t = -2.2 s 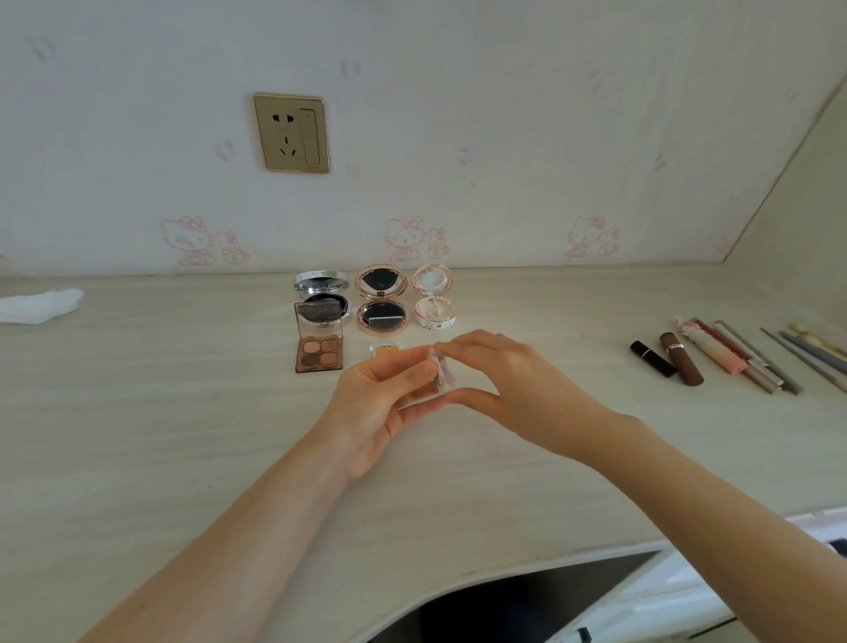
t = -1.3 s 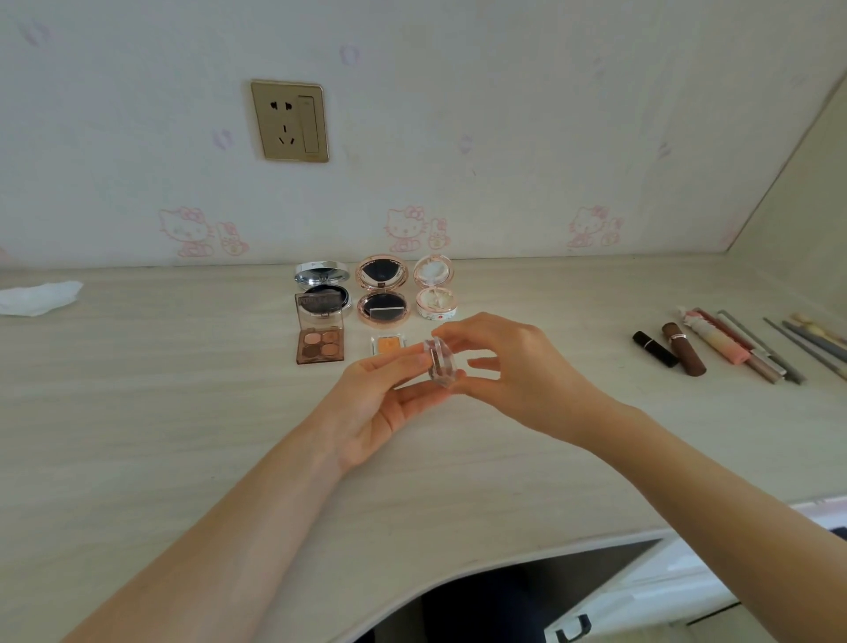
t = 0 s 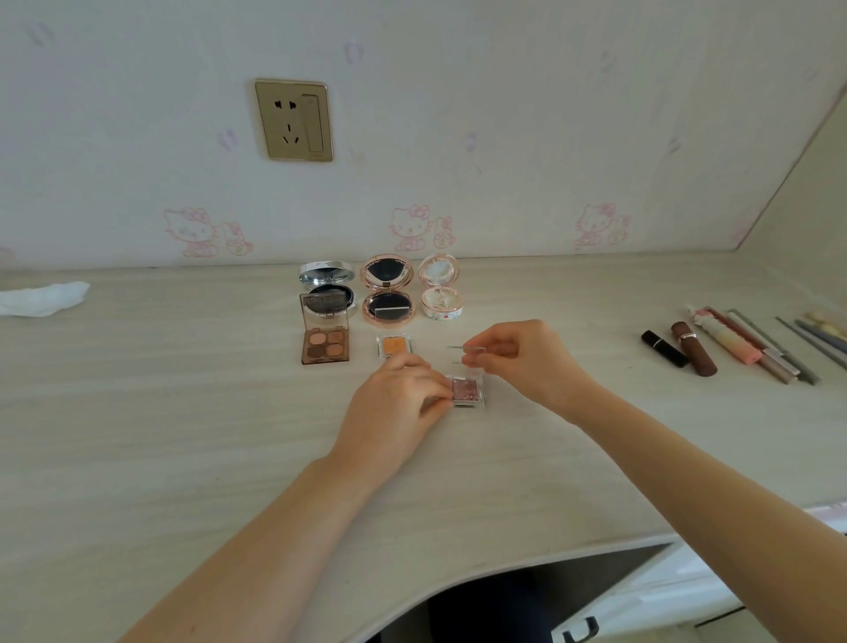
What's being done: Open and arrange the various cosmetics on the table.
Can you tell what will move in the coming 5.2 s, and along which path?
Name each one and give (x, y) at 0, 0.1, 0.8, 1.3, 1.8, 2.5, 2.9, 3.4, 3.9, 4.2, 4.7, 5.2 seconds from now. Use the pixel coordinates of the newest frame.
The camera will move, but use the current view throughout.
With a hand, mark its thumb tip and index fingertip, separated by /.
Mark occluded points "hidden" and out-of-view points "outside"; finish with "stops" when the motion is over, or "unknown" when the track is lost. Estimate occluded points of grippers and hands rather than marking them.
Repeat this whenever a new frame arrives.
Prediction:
pink eyeshadow in clear square case: (464, 390) (464, 390) (466, 388) (466, 388) (465, 389) (466, 376) (457, 348) stops
left hand: (451, 401)/(456, 396) (452, 400)/(456, 394) (449, 400)/(455, 397) (448, 398)/(455, 395) (448, 399)/(454, 396) (452, 386)/(452, 385) (443, 360)/(439, 363) (440, 357)/(437, 356) (478, 379)/(481, 372) (552, 402)/(560, 394) (678, 385)/(675, 389) (697, 322)/(684, 317)
right hand: (475, 359)/(468, 353) (474, 357)/(466, 351) (480, 355)/(464, 348) (474, 360)/(465, 355) (478, 360)/(465, 351) (482, 381)/(482, 337) (474, 349)/(471, 315) (472, 347)/(470, 317) (529, 369)/(522, 340) (613, 389)/(603, 363) (745, 400)/(736, 377) (719, 373)/(721, 355)

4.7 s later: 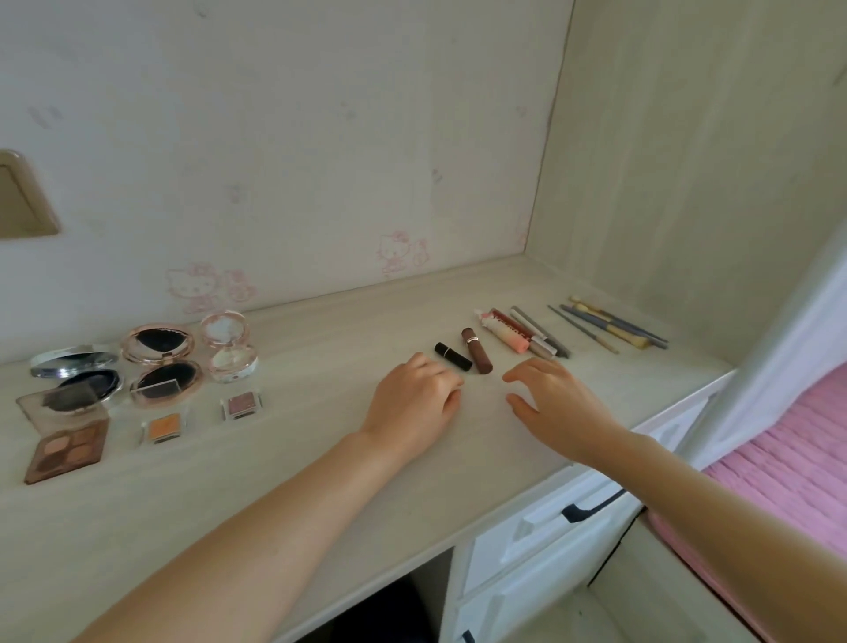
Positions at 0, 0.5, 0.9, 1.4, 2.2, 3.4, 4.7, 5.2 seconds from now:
brown and rose-gold lipstick: (470, 337) (470, 337) (472, 335) (465, 302) (329, 364) (152, 477) (146, 450) (136, 443)
brown lipstick cap: (479, 357) (479, 357) (482, 357) (483, 324) (352, 355) (161, 456) (207, 412) (217, 435)
left hand: (451, 391)/(455, 394) (470, 327)/(465, 324) (477, 333)/(470, 334) (468, 302)/(464, 291) (332, 363)/(320, 356) (179, 464)/(159, 496) (152, 455)/(151, 456) (157, 443)/(150, 444)
right hand: (505, 389)/(501, 370) (491, 369)/(496, 352) (487, 366)/(491, 358) (495, 339)/(487, 326) (371, 333)/(360, 348) (185, 438)/(166, 427) (222, 416)/(214, 408) (230, 439)/(219, 426)

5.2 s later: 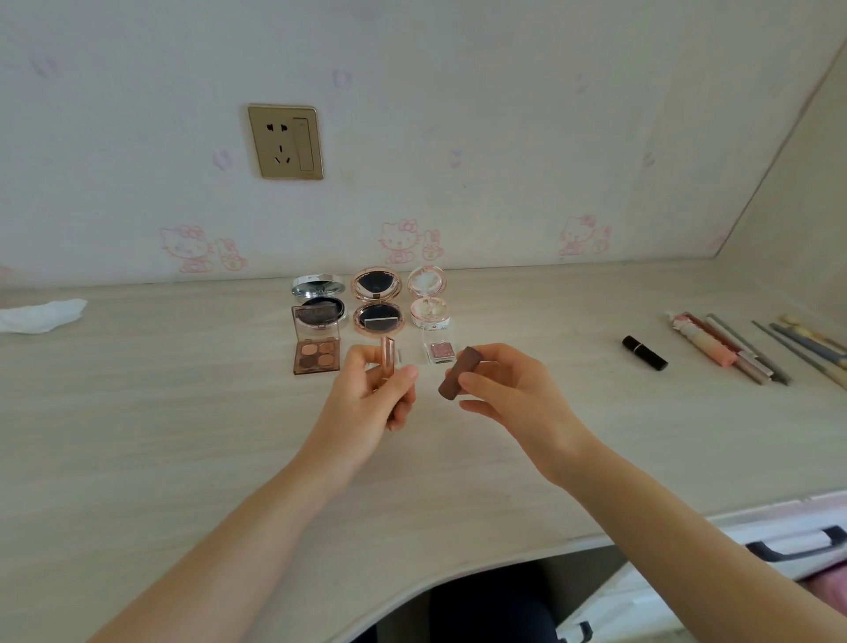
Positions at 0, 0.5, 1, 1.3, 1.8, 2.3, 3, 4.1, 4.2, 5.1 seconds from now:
brown and rose-gold lipstick: (389, 363) (471, 354) (495, 290) (483, 289) (473, 291) stops
brown lipstick cap: (459, 373) (517, 356) (530, 301) (510, 297) (494, 298) (487, 295) hidden (487, 296) stops
black lipstick: (631, 343) (631, 343) (631, 343) (631, 343) (631, 343) (631, 343) hidden (631, 348) (627, 348) (499, 346)
black lipstick cap: (651, 358) (651, 358) (651, 358) (651, 358) (651, 358) (651, 358) (651, 358) (654, 357) (652, 356) (527, 343)
left hand: (411, 367)/(400, 367) (487, 351)/(490, 344) (505, 289)/(495, 293) (487, 296)/(482, 293) (476, 297)/(473, 292) (477, 297)/(475, 293) (491, 274)/(493, 260) (612, 349)/(630, 345) (622, 354)/(628, 345) (502, 349)/(511, 343)
right hand: (466, 379)/(456, 366) (521, 364)/(513, 346) (529, 304)/(527, 292) (510, 301)/(508, 287) (497, 307)/(494, 294) (488, 308)/(487, 290) (568, 325)/(562, 307) (661, 360)/(653, 351) (661, 359)/(651, 349) (542, 345)/(531, 341)

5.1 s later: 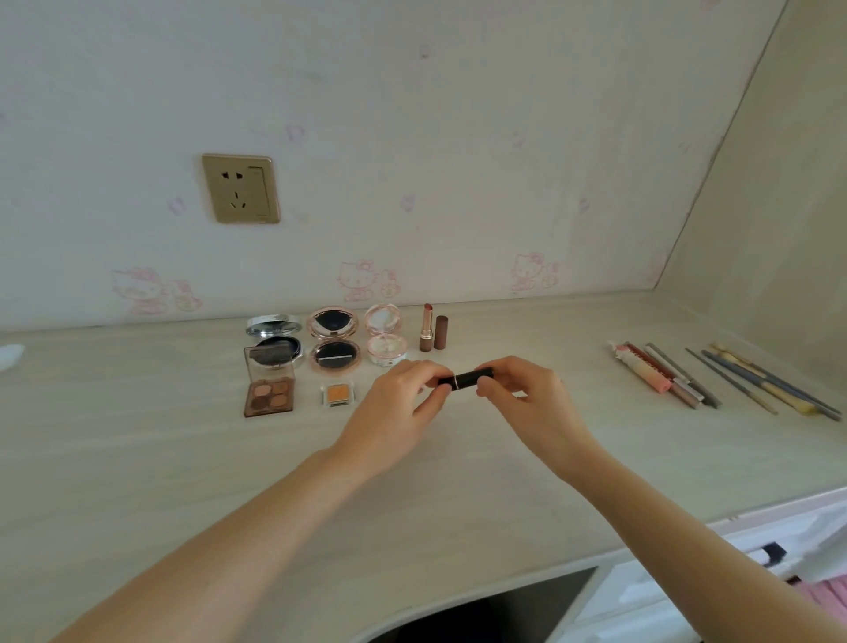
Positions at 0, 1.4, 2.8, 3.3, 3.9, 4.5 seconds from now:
black lipstick: (447, 382) (370, 415) (364, 404) (418, 397) (441, 350) (433, 359)
black lipstick cap: (471, 378) (384, 406) (405, 403) (455, 380) (459, 359) (450, 356)
left hand: (447, 385)/(457, 378) (379, 416)/(372, 414) (368, 407)/(368, 405) (421, 393)/(419, 391) (443, 346)/(440, 343) (430, 347)/(427, 347)
right hand: (485, 380)/(474, 376) (388, 414)/(376, 396) (413, 400)/(399, 386) (457, 383)/(455, 365) (462, 359)/(458, 351) (454, 360)/(449, 351)

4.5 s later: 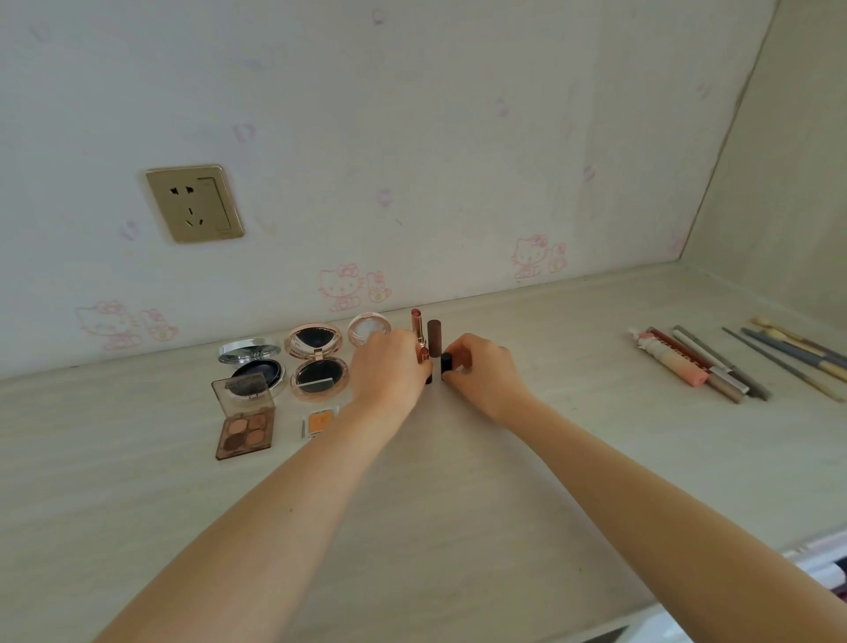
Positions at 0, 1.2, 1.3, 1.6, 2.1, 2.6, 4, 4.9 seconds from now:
peach lip gloss tube: (684, 367) (684, 367) (684, 367) (684, 367) (684, 367) (667, 359) (528, 377) (319, 456)
white and pink ornate lip gloss applicator cap: (648, 343) (648, 343) (648, 343) (648, 343) (648, 343) (646, 342) (499, 329) (329, 393)
left hand: (423, 358)/(419, 357) (450, 329)/(437, 331) (480, 333)/(465, 331) (572, 366)/(560, 363) (645, 361)/(649, 334) (644, 338)/(625, 326) (505, 357)/(504, 330) (307, 437)/(327, 413)
right hand: (451, 369)/(446, 360) (506, 367)/(504, 348) (531, 372)/(529, 352) (624, 387)/(618, 367) (718, 374)/(713, 357) (698, 368)/(673, 331) (549, 399)/(546, 386) (340, 423)/(333, 412)

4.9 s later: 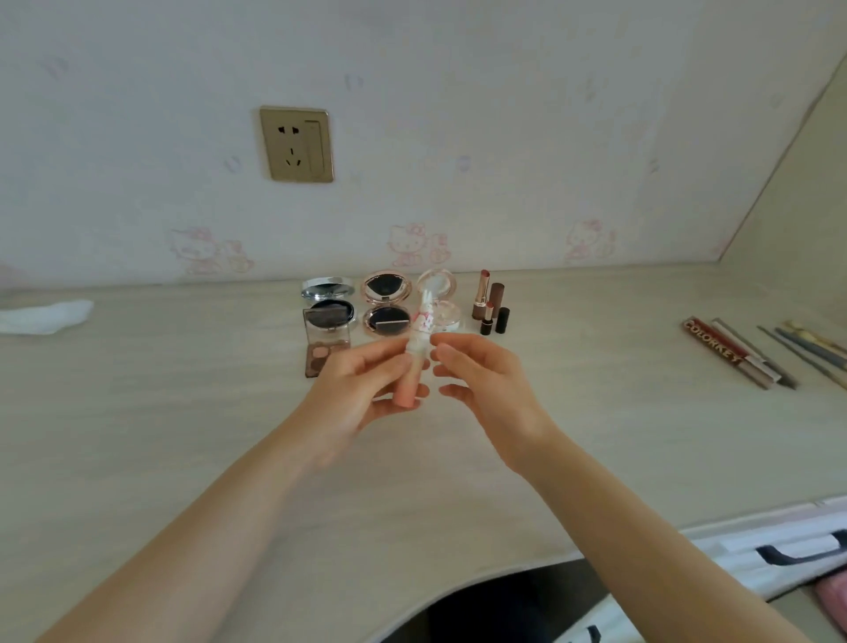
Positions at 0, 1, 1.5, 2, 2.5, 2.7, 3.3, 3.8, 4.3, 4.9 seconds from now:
peach lip gloss tube: (409, 379) (401, 384) (405, 386) (405, 384) (404, 385) (403, 386) (401, 384) (404, 380) (410, 382) (501, 383)
white and pink ornate lip gloss applicator cap: (423, 326) (423, 343) (434, 342) (433, 340) (429, 345) (435, 341) (441, 333) (444, 325) (454, 320) (512, 313)
left hand: (407, 360)/(423, 343) (404, 398)/(403, 384) (404, 395)/(407, 383) (403, 394)/(407, 384) (403, 393)/(407, 383) (401, 392)/(405, 382) (402, 390)/(407, 382) (402, 386)/(406, 375) (408, 391)/(411, 381) (514, 393)/(502, 370)
right hand: (438, 351)/(428, 342) (410, 364)/(407, 346) (402, 362)/(415, 336) (410, 362)/(424, 339) (408, 366)/(415, 339) (413, 363)/(422, 342) (413, 356)/(423, 342) (426, 353)/(433, 330) (440, 343)/(446, 323) (508, 330)/(507, 319)

